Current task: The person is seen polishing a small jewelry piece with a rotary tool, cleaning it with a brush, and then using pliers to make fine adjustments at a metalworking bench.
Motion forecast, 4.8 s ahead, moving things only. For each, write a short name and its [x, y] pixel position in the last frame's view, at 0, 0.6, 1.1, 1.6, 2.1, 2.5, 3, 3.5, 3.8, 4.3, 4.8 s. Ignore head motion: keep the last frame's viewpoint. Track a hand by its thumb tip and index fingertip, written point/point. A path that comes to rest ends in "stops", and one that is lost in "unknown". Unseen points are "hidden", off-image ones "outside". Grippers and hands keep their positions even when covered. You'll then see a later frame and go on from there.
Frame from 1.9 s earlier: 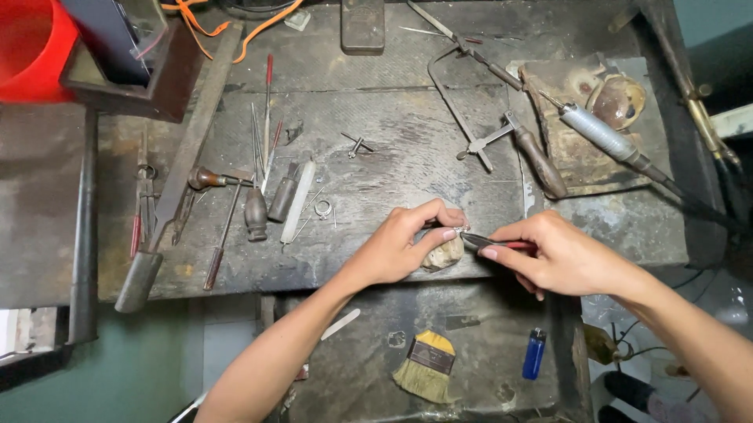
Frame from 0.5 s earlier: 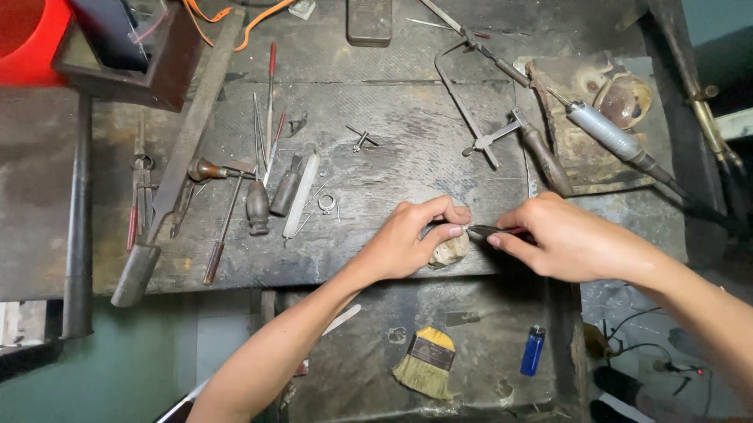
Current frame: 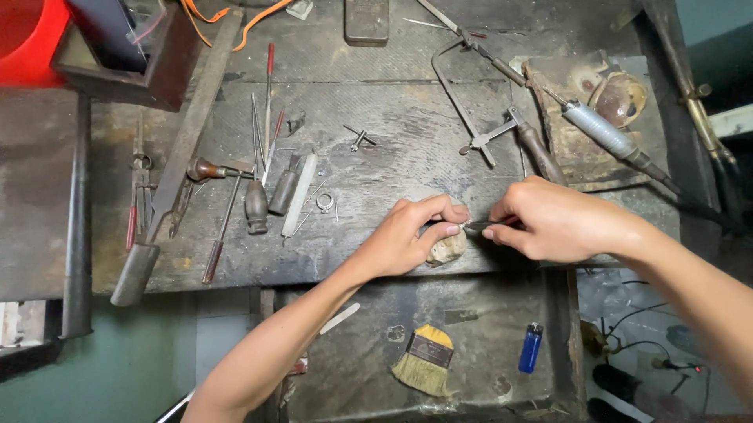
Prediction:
red-handled pliers: [491, 226] [489, 227] [486, 226] [485, 227] [489, 233] [491, 240] [504, 241] [497, 238] [496, 234] stops
left hand: [453, 226]/[451, 225] [454, 227]/[452, 228] [457, 228]/[456, 227] [458, 228]/[457, 227] [457, 227]/[455, 226] [458, 226]/[456, 227] [459, 223]/[465, 221] [456, 225]/[465, 221] [456, 224]/[464, 220] [454, 224]/[458, 226] [455, 225]/[455, 226]
right hand: [484, 233]/[527, 241] [483, 234]/[526, 245] [490, 231]/[513, 249] [492, 231]/[512, 249] [488, 240]/[507, 261] [486, 245]/[501, 266] [505, 248]/[509, 276] [497, 242]/[498, 264] [493, 240]/[507, 266] [484, 240]/[509, 264] [483, 242]/[519, 263]

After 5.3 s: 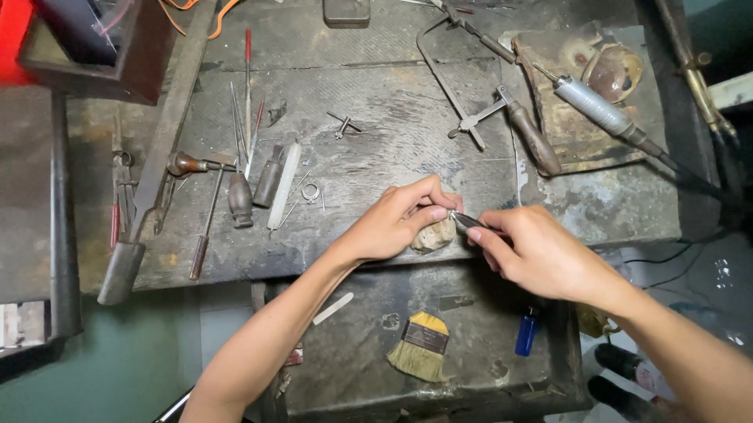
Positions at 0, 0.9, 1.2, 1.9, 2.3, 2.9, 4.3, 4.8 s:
red-handled pliers: [480, 227] [480, 229] [481, 229] [474, 215] [475, 214] [511, 244] [474, 245] [469, 241]
right hand: [474, 231]/[492, 262] [477, 232]/[492, 264] [475, 234]/[490, 266] [469, 218]/[495, 248] [469, 218]/[496, 244] [498, 251]/[487, 252] [469, 237]/[459, 266] [465, 238]/[454, 264]

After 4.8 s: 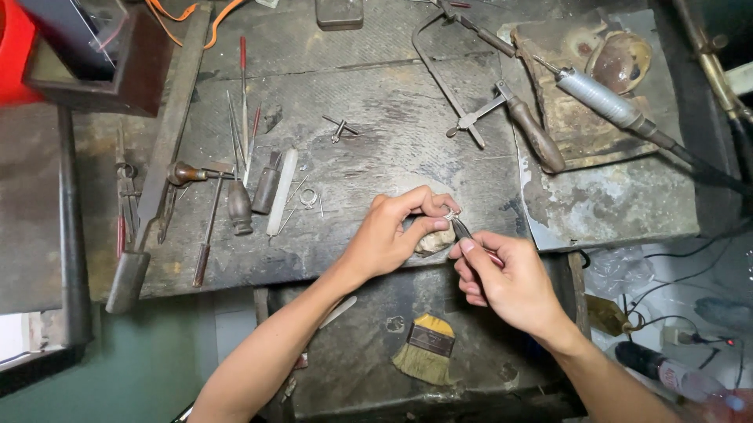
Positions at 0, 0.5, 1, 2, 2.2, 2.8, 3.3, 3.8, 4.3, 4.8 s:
left hand: [449, 224]/[438, 221] [449, 224]/[442, 220] [444, 221]/[440, 210] [446, 224]/[440, 218] [445, 223]/[438, 217] [442, 217]/[445, 207] [444, 220]/[438, 214] [447, 222]/[437, 221] [442, 220]/[435, 217] [439, 219]/[434, 215]
right hand: [464, 241]/[454, 268] [460, 241]/[447, 267] [460, 246]/[439, 254] [455, 246]/[437, 260] [457, 247]/[435, 258] [464, 250]/[442, 253] [462, 246]/[441, 250] [458, 245]/[439, 256] [464, 253]/[442, 252] [458, 246]/[436, 250]

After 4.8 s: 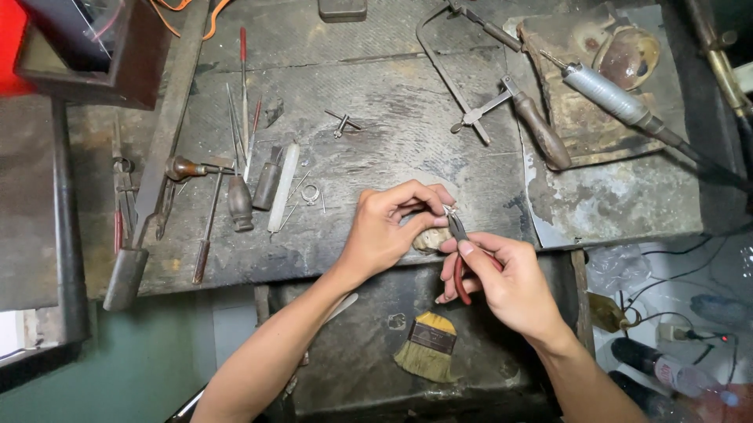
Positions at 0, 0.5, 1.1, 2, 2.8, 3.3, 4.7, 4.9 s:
red-handled pliers: [462, 244] [464, 239] [508, 232] [499, 215] [456, 244] [465, 253] [472, 248] [474, 248]
silver ring: [449, 210] [451, 211] [439, 201] [436, 205] [442, 213] [446, 222] [450, 229] [452, 228]
left hand: [445, 216]/[441, 212] [450, 218]/[444, 209] [440, 213]/[450, 187] [445, 212]/[444, 193] [446, 217]/[444, 205] [448, 227]/[449, 213] [452, 234]/[452, 226] [453, 235]/[453, 227]
right hand: [464, 244]/[442, 247] [465, 241]/[443, 256] [507, 239]/[486, 243] [486, 214]/[491, 197] [456, 245]/[436, 249] [464, 249]/[445, 262] [463, 248]/[470, 281] [466, 251]/[470, 285]

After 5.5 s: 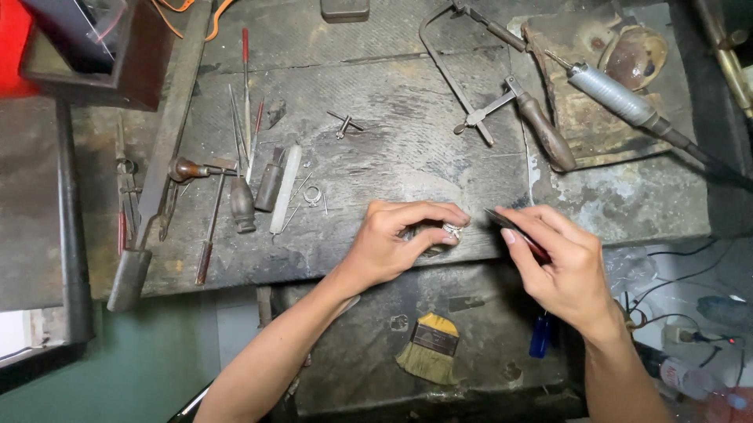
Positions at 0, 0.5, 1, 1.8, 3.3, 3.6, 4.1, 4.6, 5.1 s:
red-handled pliers: [516, 231] [514, 217] [504, 219] [533, 217] stops
silver ring: [452, 230] [452, 229] [451, 229] [419, 199] [447, 212] stops
left hand: [457, 234]/[462, 224] [454, 229]/[464, 222] [457, 234]/[466, 221] [431, 208]/[430, 179] [443, 220]/[454, 202] [440, 210]/[454, 202] [441, 212]/[453, 207] [439, 213]/[446, 209] [448, 215]/[443, 212]
right hand: [506, 232]/[497, 214] [506, 213]/[504, 198] [496, 216]/[494, 205] [489, 193]/[483, 190] [476, 221]/[476, 210] [459, 219]/[458, 210] stops

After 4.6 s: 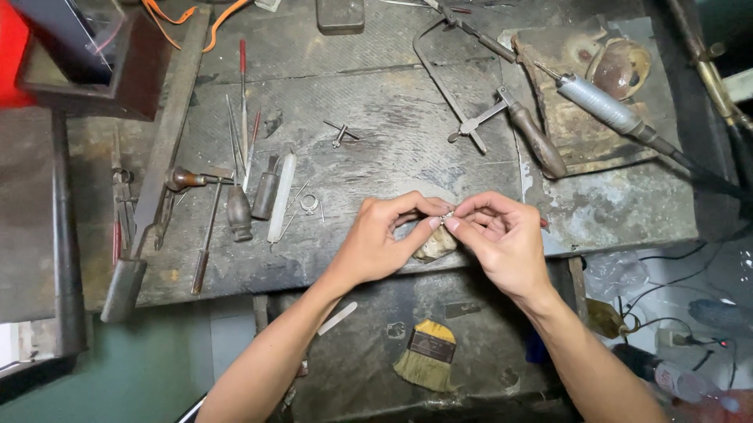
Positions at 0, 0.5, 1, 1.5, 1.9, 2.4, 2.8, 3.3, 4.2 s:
left hand: [436, 221]/[443, 217] [445, 222]/[439, 219] [446, 223]/[443, 225] [437, 218]/[441, 218] [443, 223]/[441, 222] [444, 224]/[444, 223] [445, 225]/[445, 225] [444, 225]/[445, 222] [441, 222]/[439, 198]

